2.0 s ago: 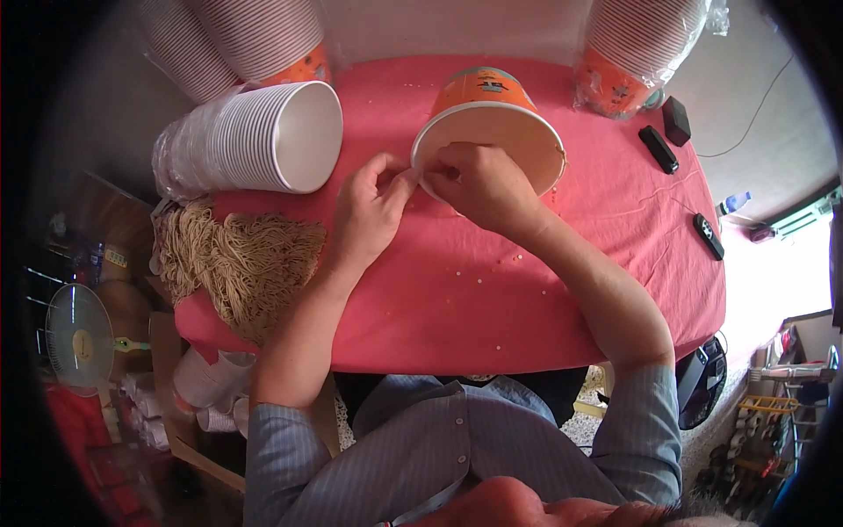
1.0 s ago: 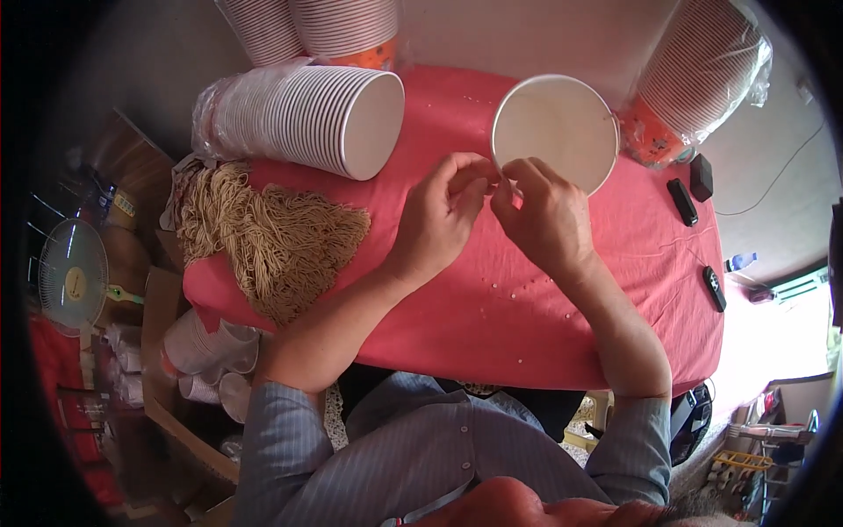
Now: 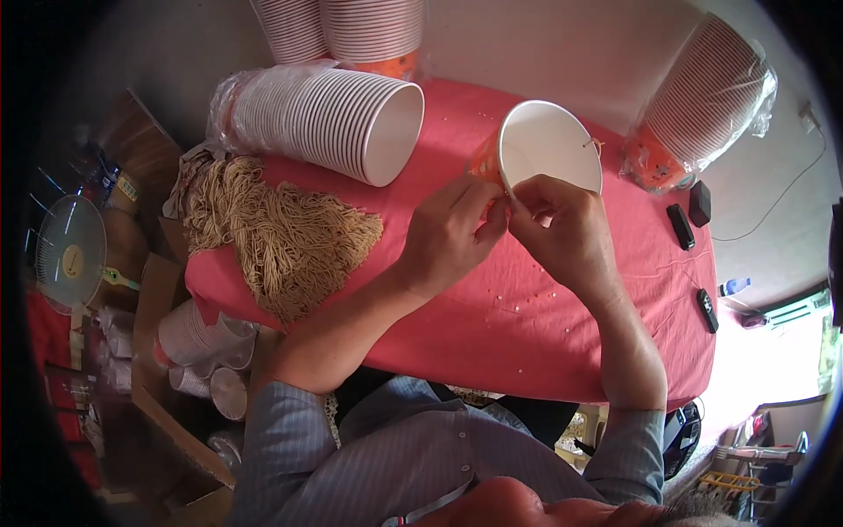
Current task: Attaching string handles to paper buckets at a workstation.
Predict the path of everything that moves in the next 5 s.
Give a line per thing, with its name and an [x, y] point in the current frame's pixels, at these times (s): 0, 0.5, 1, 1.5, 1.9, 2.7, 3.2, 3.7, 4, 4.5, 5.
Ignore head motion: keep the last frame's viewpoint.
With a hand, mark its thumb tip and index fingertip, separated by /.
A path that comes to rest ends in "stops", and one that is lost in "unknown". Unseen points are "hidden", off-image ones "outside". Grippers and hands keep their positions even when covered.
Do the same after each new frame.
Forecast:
orange Halloween paper bucket: [541, 153] [548, 153] [528, 146] [528, 152] [523, 148] [513, 142] [518, 143] [526, 180] [526, 180] [526, 180] [541, 178]
tan handle string: [508, 196] [502, 179] [495, 149] [508, 164] [527, 171] [516, 191] [544, 183] [515, 213] [534, 192] [538, 186] [550, 156]
left hand: [499, 208]/[499, 194] [490, 195]/[489, 192] [463, 174]/[464, 175] [459, 171]/[463, 171] [480, 197]/[480, 193] [465, 184]/[465, 183] [467, 185]/[467, 184] [478, 192]/[480, 186] [503, 175]/[503, 171] [529, 177]/[528, 185] [522, 160]/[519, 171]
right hand: [513, 206]/[513, 201] [533, 170]/[534, 155] [538, 171]/[542, 161] [613, 148]/[614, 127] [578, 154]/[563, 161] [561, 157]/[553, 169] [593, 138]/[576, 145] [519, 204]/[506, 177] [520, 179]/[512, 175] [547, 150]/[536, 157] [586, 136]/[574, 132]

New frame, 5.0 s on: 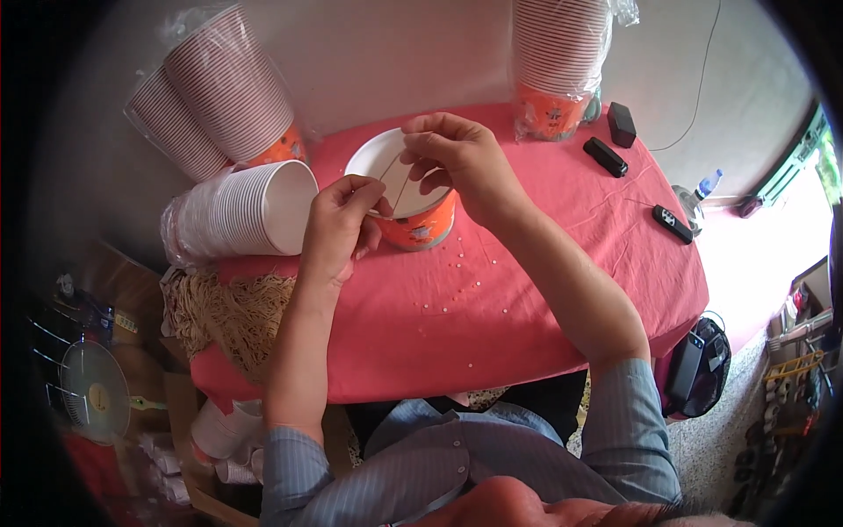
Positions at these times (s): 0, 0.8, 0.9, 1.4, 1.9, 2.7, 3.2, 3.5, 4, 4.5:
tan handle string: [396, 169] [391, 165] [385, 174] [388, 187] [396, 186] [386, 203] [390, 189] [380, 197] stops
left hand: [377, 184]/[382, 193] [378, 198]/[384, 200] [370, 194]/[378, 196] [373, 198]/[380, 202] [364, 193]/[367, 199] [373, 199]/[382, 199] [365, 197]/[376, 201] [362, 196]/[374, 201] [359, 197]/[368, 204] [364, 202]/[371, 217]
right hand: [413, 135]/[405, 137] [414, 143]/[405, 132] [409, 164]/[408, 154] [409, 181]/[410, 176] [422, 178]/[420, 172] [382, 191]/[379, 188] [390, 194]/[386, 183] [395, 198]/[391, 192] [390, 188]/[389, 182] [391, 191]/[387, 182]

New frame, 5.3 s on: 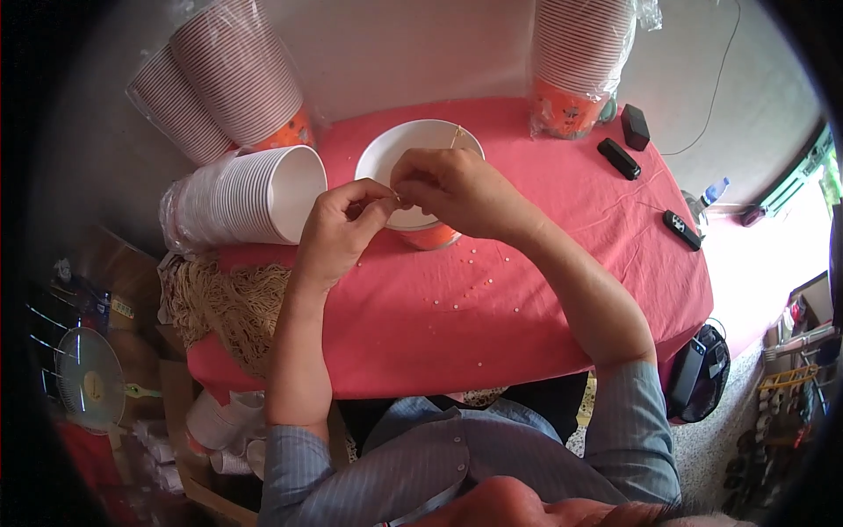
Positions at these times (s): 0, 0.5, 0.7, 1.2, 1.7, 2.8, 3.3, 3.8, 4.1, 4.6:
left hand: [390, 198]/[399, 200] [386, 198]/[388, 197] [387, 199]/[387, 197] [386, 198]/[388, 197] [381, 199]/[387, 199] [392, 200]/[392, 195] [393, 197]/[392, 191] [391, 195]/[396, 192] [390, 196]/[398, 197] [374, 186]/[387, 190]
right hand: [408, 186]/[404, 187] [414, 196]/[405, 182] [414, 194]/[409, 182] [413, 189]/[405, 183] [412, 190]/[409, 186] [410, 190]/[404, 187] [410, 193]/[406, 181] [417, 190]/[409, 177] [418, 192]/[410, 178] [428, 185]/[419, 170]

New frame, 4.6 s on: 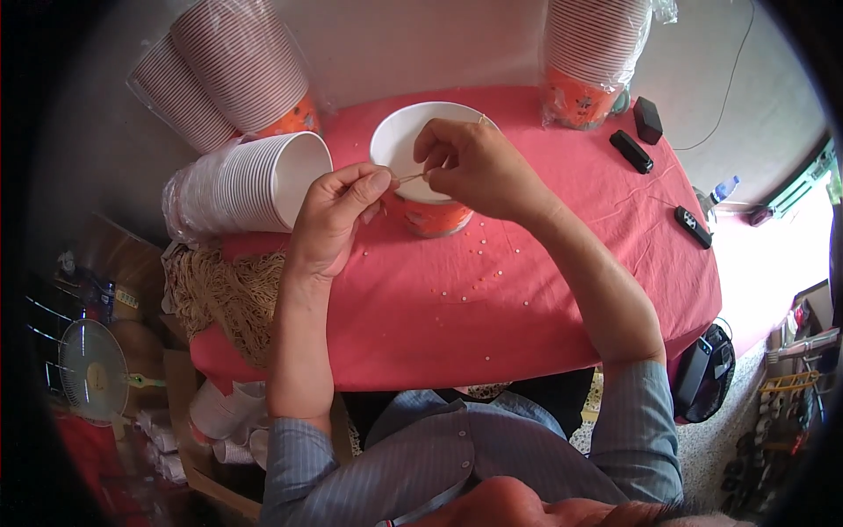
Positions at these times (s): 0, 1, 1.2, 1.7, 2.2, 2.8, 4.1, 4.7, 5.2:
orange Halloween paper bucket: [433, 169] [442, 218] [449, 207] [456, 184] [468, 182] [451, 156] [413, 145] [406, 138] [417, 158]
tan handle string: [412, 177] [414, 171] [429, 145] [453, 116] [463, 115] [467, 158] [425, 169] [421, 170] [435, 187]
left hand: [380, 174]/[394, 178] [403, 185]/[403, 171] [386, 175]/[383, 169] [378, 166]/[386, 165] [394, 174]/[400, 173] [407, 201]/[405, 182] [387, 176]/[392, 145] [396, 181]/[402, 158] [386, 185]/[389, 177]
right hand: [437, 173]/[428, 158] [439, 167]/[426, 162] [467, 130]/[457, 123] [505, 94]/[498, 87] [516, 90]/[506, 84] [517, 114]/[506, 111] [425, 202]/[412, 190] [428, 202]/[408, 190] [495, 127]/[473, 115]

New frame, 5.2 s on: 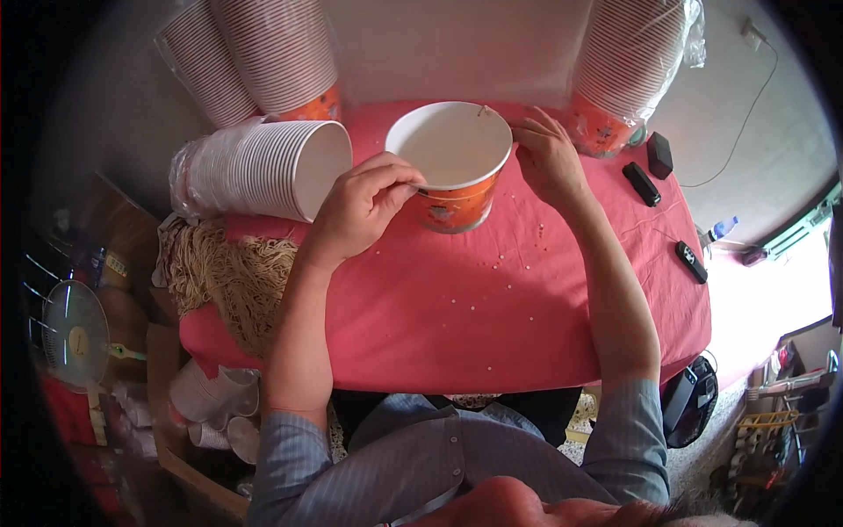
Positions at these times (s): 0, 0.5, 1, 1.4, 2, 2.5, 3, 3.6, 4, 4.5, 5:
orange Halloween paper bucket: [450, 165] [429, 170] [440, 162] [484, 114] [476, 100] stops
tan handle string: [464, 196] [463, 179] [463, 165] [463, 156] [459, 137] [457, 134] [476, 138] stops
orange Halloween paper bucket: [323, 169] [323, 169] [323, 169] [323, 169] [323, 169] [323, 169] [323, 169] [317, 167] [320, 164] [336, 163] [402, 201]
left hand: [413, 186]/[417, 179] [350, 146]/[363, 140] [361, 146]/[370, 141] [398, 171]/[395, 166] [406, 180]/[399, 179] [416, 185]/[410, 184] [271, 141]/[268, 135] [302, 146]/[296, 136] [300, 156]/[297, 137] [305, 159]/[299, 129] [254, 222]/[253, 215]
right hand: [521, 145]/[501, 130] [497, 188]/[482, 136] [496, 178]/[489, 124] [516, 94]/[508, 122] [489, 75]/[493, 109] [482, 73]/[487, 106] [349, 174]/[354, 169] [309, 205]/[311, 205] [303, 200]/[311, 201] [351, 186]/[360, 188] [467, 194]/[465, 191]

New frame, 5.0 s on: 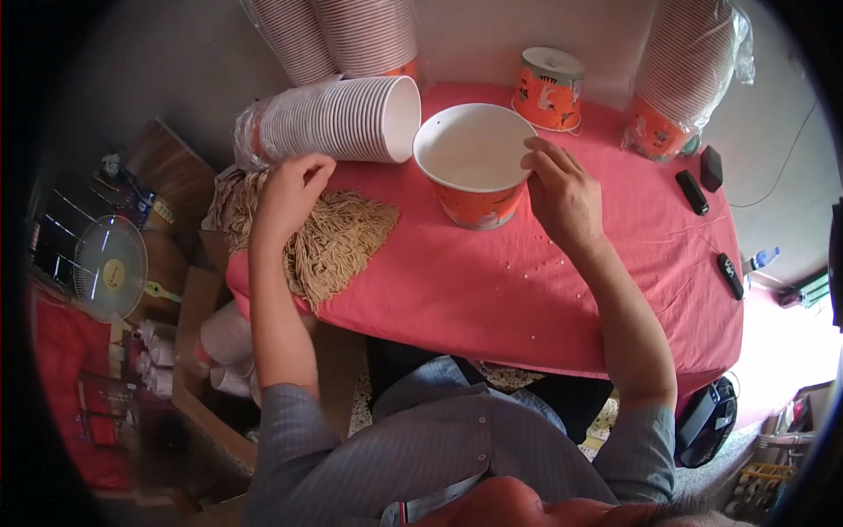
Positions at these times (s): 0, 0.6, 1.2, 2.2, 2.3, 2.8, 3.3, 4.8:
orange Halloween paper bucket: [477, 163] [491, 171] [491, 173] [521, 169] [521, 169] [521, 169] [521, 169] [514, 143]
tan handle string: hidden hidden [390, 147] [534, 190] [527, 209] [549, 206] [562, 197] [541, 197]
left hand: [329, 168]/[328, 162] [319, 209]/[318, 204] [356, 142]/[356, 138] [518, 188]/[512, 171] [523, 168]/[519, 147] [541, 144]/[531, 145] [561, 134]/[536, 147] [516, 160]/[498, 166]
right hand: [534, 169]/[533, 164] [555, 157]/[544, 140] [544, 173]/[536, 158] [543, 150]/[525, 163] [542, 155]/[528, 168] [551, 152]/[540, 155] [561, 150]/[552, 147] [552, 149]/[544, 144]

